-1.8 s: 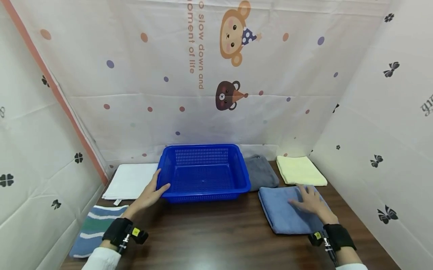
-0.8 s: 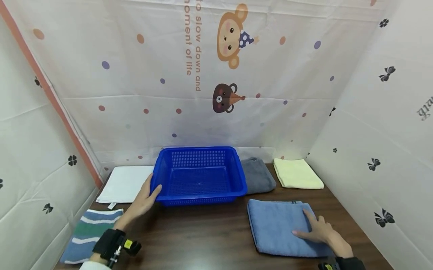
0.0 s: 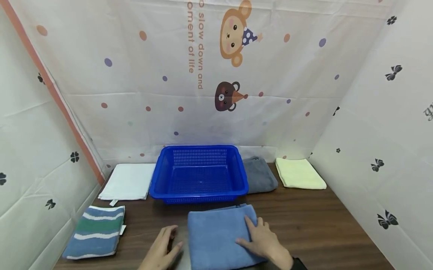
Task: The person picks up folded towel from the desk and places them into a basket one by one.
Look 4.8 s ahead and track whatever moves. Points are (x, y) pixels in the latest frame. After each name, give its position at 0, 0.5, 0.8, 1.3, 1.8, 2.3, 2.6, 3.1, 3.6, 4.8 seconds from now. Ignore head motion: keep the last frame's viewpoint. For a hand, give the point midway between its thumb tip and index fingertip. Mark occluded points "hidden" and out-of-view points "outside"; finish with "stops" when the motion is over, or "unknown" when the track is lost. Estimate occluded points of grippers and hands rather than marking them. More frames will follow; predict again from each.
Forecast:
folded blue towel: (223, 237) (202, 237) (201, 238) (199, 238) (194, 197) (195, 167) (196, 179) stops
left hand: (180, 237) (171, 233) (167, 229) (170, 232) (163, 188) (171, 161) (174, 169) (176, 166) (174, 178) (167, 177)
right hand: (242, 231) (233, 224) (234, 226) (231, 234) (232, 192) (222, 164) (219, 170) (218, 171) (220, 174) (237, 175)

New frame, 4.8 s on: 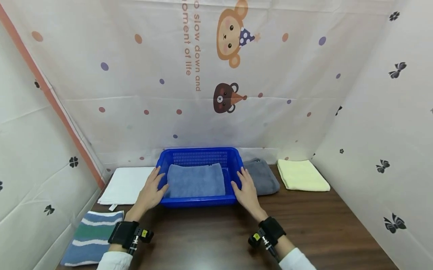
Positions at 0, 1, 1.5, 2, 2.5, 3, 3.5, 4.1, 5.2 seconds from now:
folded yellow towel: (302, 175) (302, 175) (302, 175) (303, 176) (309, 191) (311, 218) (274, 231) (230, 232) (209, 234)
left hand: (165, 180) (166, 183) (167, 184) (166, 184) (166, 184) (166, 183) (166, 183) (167, 183) (186, 227)
right hand: (237, 178) (238, 180) (274, 167) (301, 180) (306, 195) (304, 223) (263, 238) (221, 241) (231, 231)

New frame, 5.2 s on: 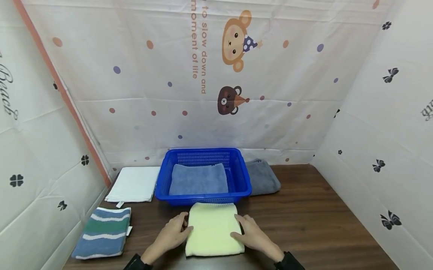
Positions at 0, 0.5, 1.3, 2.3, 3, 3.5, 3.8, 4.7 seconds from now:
folded yellow towel: (214, 229) (213, 229) (215, 228) (214, 229) (212, 170) (217, 173) (217, 176) (218, 177)
left hand: (192, 223) (189, 224) (193, 219) (193, 218) (193, 168) (201, 170) (203, 175) (183, 167)
right hand: (234, 227) (236, 224) (236, 220) (232, 212) (229, 167) (232, 166) (234, 169) (235, 165)

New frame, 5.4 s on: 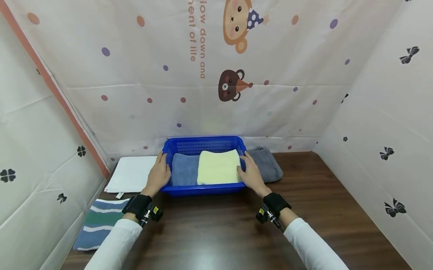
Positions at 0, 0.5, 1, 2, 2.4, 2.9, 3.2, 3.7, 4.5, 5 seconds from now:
folded gray towel: (266, 165) (266, 165) (261, 169) (263, 210) (257, 219) (227, 224) (210, 222) stops
left hand: (165, 160) (165, 161) (165, 161) (164, 161) (164, 161) (165, 161) (165, 161) (166, 160) (187, 221) (186, 216)
right hand: (241, 162) (263, 153) (263, 174) (264, 215) (258, 229) (228, 235) (210, 231) (206, 226) (234, 214) (232, 214)

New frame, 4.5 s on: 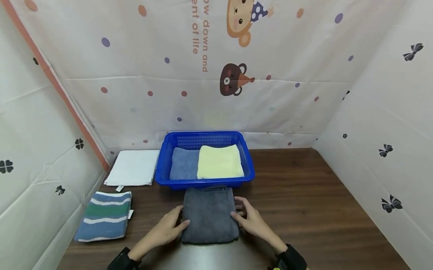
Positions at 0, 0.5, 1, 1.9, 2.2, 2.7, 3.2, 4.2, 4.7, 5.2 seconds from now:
folded gray towel: (210, 215) (210, 217) (210, 216) (195, 170) (189, 151) (189, 162) (192, 164) (195, 167) stops
blue, green and white striped towel: (105, 216) (105, 216) (105, 216) (105, 216) (105, 216) (105, 216) (105, 216) (105, 216) (114, 221) (119, 224)
left hand: (188, 215) (187, 210) (187, 210) (172, 158) (172, 148) (173, 154) (177, 157) (160, 171) unknown
right hand: (234, 209) (232, 209) (231, 206) (221, 156) (210, 147) (208, 160) (210, 160) (237, 156) (238, 158) (239, 161)

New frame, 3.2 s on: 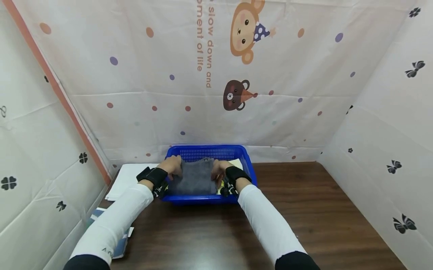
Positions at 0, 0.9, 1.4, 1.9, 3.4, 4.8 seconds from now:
folded gray towel: (195, 178) (207, 190) stops
blue, green and white striped towel: (120, 244) (120, 244) (120, 242) (120, 241) (214, 250) (215, 249)
left hand: (180, 170) (163, 185) unknown
right hand: (214, 173) (240, 169) (242, 172) (242, 174) (241, 172) (247, 218)

